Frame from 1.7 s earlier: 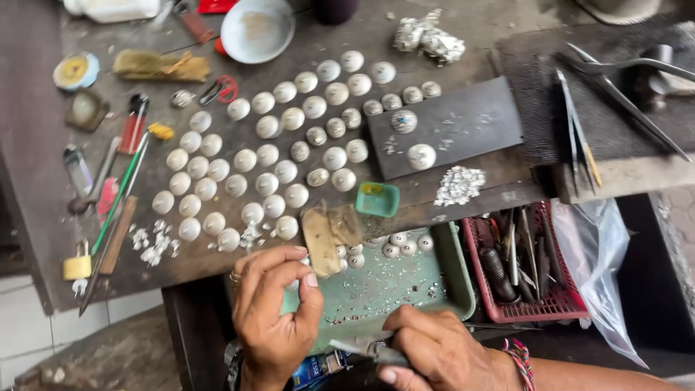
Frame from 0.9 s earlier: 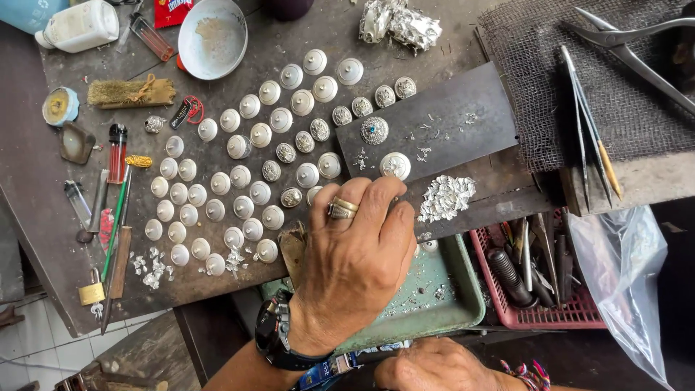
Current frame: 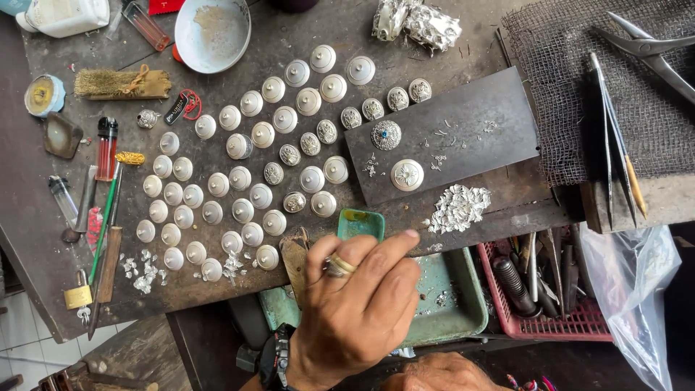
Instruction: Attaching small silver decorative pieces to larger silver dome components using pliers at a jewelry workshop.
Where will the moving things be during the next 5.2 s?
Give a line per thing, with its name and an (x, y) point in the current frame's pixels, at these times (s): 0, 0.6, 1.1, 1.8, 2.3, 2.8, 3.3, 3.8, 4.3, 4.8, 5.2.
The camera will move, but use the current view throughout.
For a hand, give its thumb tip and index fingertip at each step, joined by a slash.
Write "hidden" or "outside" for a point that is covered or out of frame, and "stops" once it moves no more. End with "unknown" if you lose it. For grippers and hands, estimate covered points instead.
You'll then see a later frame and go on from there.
dark metal pliers: hidden outside hidden hidden (379, 379) outside (416, 349) (395, 342) (370, 353) (322, 374) (326, 373)
tiny silver decorative piece: hidden hidden hidden hidden hidden (345, 379) (352, 373) (344, 375) (311, 382) (250, 376) (246, 382)
left hand: (403, 262)/(407, 275) (168, 306)/(166, 302) (197, 287)/(194, 275) (208, 300)/(202, 300) (235, 357)/(237, 357) (334, 376)/(339, 366) (333, 388)/(350, 362) (335, 379)/(335, 371) (307, 379)/(303, 389) (249, 376)/(245, 389) (246, 385)/outside

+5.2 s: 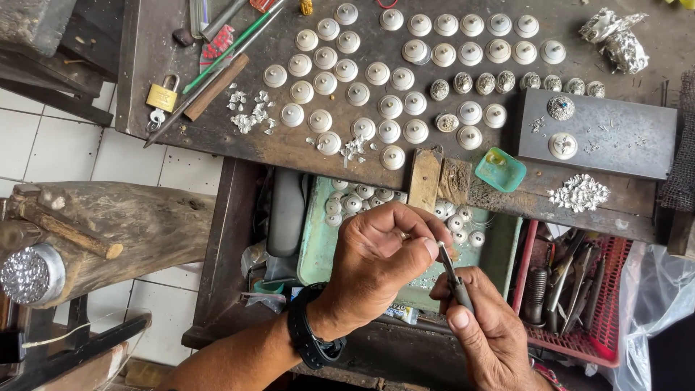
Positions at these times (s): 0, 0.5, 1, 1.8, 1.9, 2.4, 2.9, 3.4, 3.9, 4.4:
dark metal pliers: (456, 282) (457, 284) (463, 280) (521, 310) (521, 308) (469, 280) (454, 281) (456, 281) (531, 302) (534, 302)
tiny silver decorative piece: (440, 243) (439, 244) (441, 241) (473, 289) (471, 287) (437, 241) (431, 243) (432, 242) (476, 281) (475, 287)
left hand: (431, 247)/(429, 253) (434, 245)/(429, 252) (436, 245)/(435, 249) (465, 282)/(469, 289) (463, 281)/(468, 288) (434, 243)/(433, 245) (425, 242)/(421, 247) (426, 242)/(422, 246) (469, 278)/(465, 282) (468, 289)/(464, 291)
right hand: (457, 312)/(434, 307) (455, 311)/(444, 313) (461, 307)/(448, 312) (478, 295)/(521, 325) (474, 292)/(508, 306) (466, 304)/(448, 307) (455, 307)/(433, 304) (453, 306)/(444, 308) (474, 298)/(513, 320) (481, 296)/(517, 325)

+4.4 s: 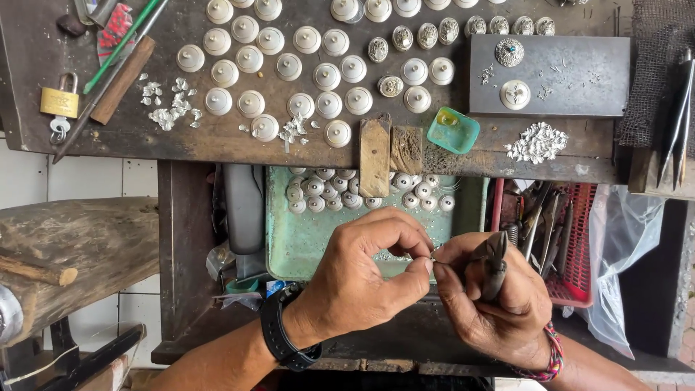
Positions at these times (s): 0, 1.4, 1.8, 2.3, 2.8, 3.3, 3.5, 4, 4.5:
dark metal pliers: (493, 264) (412, 256) (413, 257) (422, 252) (503, 249) (490, 254) (488, 249) (500, 234) (499, 226)
tiny silver decorative piece: (432, 258) (379, 221) (378, 222) (380, 214) (435, 247) (440, 260) (441, 265) (437, 256) (438, 251)
left hand: (425, 261)/(420, 265) (377, 226)/(371, 235) (377, 224)/(370, 236) (378, 220)/(377, 226) (428, 248)/(432, 252) (437, 262)/(437, 252) (437, 259)/(438, 246) (428, 252)/(435, 241) (427, 249)/(433, 240)
right hand: (441, 265)/(478, 290) (412, 287)/(394, 280) (409, 286)/(400, 287) (420, 280)/(411, 283) (450, 262)/(481, 290) (450, 266)/(484, 307) (453, 263)/(485, 304) (452, 262)/(485, 294) (452, 259)/(485, 290)

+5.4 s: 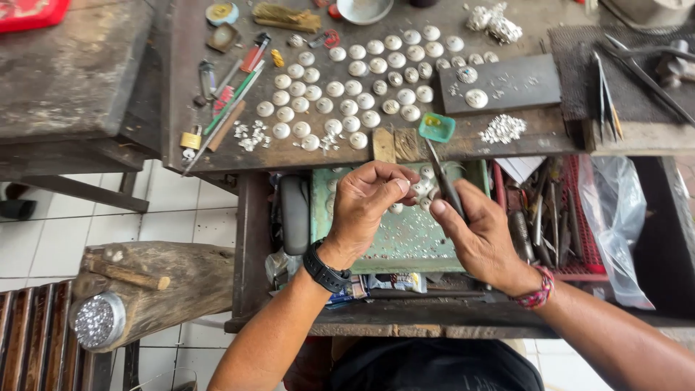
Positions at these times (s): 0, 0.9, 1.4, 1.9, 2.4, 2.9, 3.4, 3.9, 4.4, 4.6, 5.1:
dark metal pliers: (443, 180) (412, 201) (416, 204) (414, 204) (422, 203) (459, 196) (550, 98) (547, 101) (507, 132) (499, 136) (495, 139)
tiny silver decorative piece: (412, 186) (389, 170) (389, 171) (387, 172) (391, 176) (431, 208) hidden hidden hidden hidden hidden
left hand: (408, 183)/(408, 183) (384, 172)/(382, 177) (385, 174)/(383, 180) (384, 173)/(382, 180) (389, 176)/(389, 181) (430, 202)/(434, 203) (436, 209)/(434, 200) (309, 139)/(315, 133) (328, 153)/(334, 140) (335, 152)/(341, 133) (341, 156)/(344, 142)
right hand: (435, 201)/(445, 223) (417, 224)/(412, 236) (418, 227)/(423, 241) (416, 226)/(433, 244) (419, 225)/(438, 242) (436, 204)/(463, 231) (523, 131)/(530, 145) (524, 135)/(516, 132) (488, 150)/(491, 155) (481, 153)/(494, 168) (478, 158)/(499, 182)

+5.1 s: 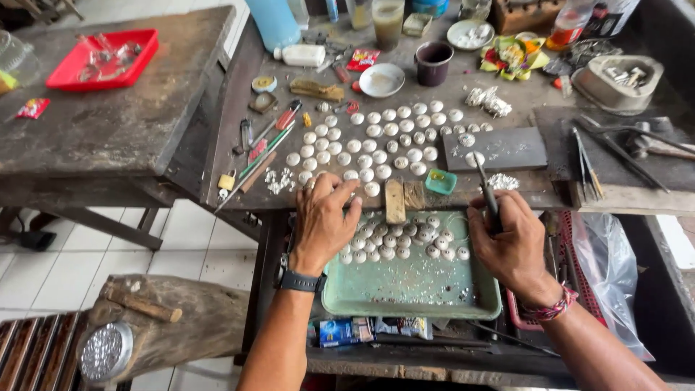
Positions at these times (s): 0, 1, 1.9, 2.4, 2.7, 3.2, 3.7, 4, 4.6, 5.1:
dark metal pliers: (486, 193) (474, 227) (457, 224) (436, 234) (416, 243) (411, 246) (411, 248) (413, 250) (413, 249) (428, 236)
tiny silver decorative piece: hidden (428, 235) (437, 248) (410, 232) (393, 222) (387, 219) (389, 220) (389, 221) (389, 221) (403, 230)
left hand: (356, 202)/(359, 190) (423, 233)/(424, 228) (433, 249)/(433, 246) (408, 230)/(408, 232) (391, 224)/(389, 227) (385, 221)/(381, 228) (387, 223)/(383, 231) (386, 224)/(384, 232) (387, 224)/(385, 231) (403, 230)/(402, 232)
right hand: (473, 208)/(492, 230) (450, 238)/(473, 261) (441, 246)/(460, 263) (435, 247)/(432, 266) (418, 259)/(411, 271) (413, 266)/(405, 272) (413, 267)/(409, 278) (415, 268)/(416, 282) (415, 269)/(434, 289) (424, 254)/(432, 272)

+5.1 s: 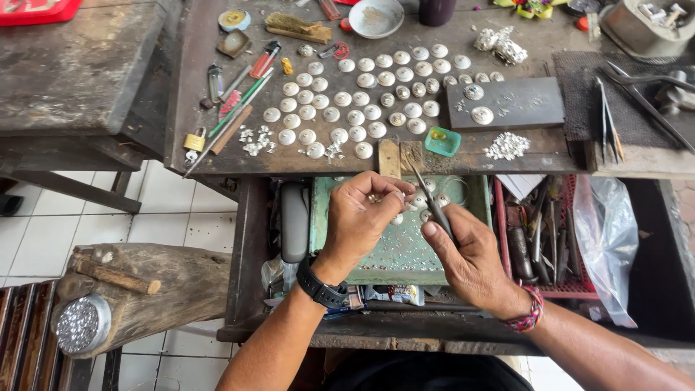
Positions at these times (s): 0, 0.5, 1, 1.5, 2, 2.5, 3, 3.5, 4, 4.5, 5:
dark metal pliers: (431, 203) (466, 199) (466, 208) (484, 161) (431, 197) (411, 209) (412, 211) (442, 196) (478, 205) (470, 199) (418, 210)
tiny silver decorative piece: (403, 195) (432, 216) (435, 221) (437, 196) (382, 165) (374, 175) (373, 177) (387, 182) (431, 210) (427, 207) (390, 173)
left hand: (403, 196)/(402, 198) (422, 218)/(426, 218) (434, 216)/(435, 215) (431, 189)/(437, 192) (380, 165)/(379, 167) (372, 176)/(367, 178) (372, 178)/(365, 180) (384, 181)/(383, 185) (424, 206)/(421, 207) (419, 204)/(418, 202) (389, 178)/(384, 177)
right hand: (426, 224)/(434, 242) (434, 220)/(462, 242) (438, 218)/(465, 244) (461, 187)/(480, 207) (434, 204)/(429, 229) (410, 216)/(407, 240) (408, 217)/(413, 241) (415, 216)/(432, 231) (438, 216)/(463, 225) (435, 214)/(463, 220) (420, 222)/(413, 239)

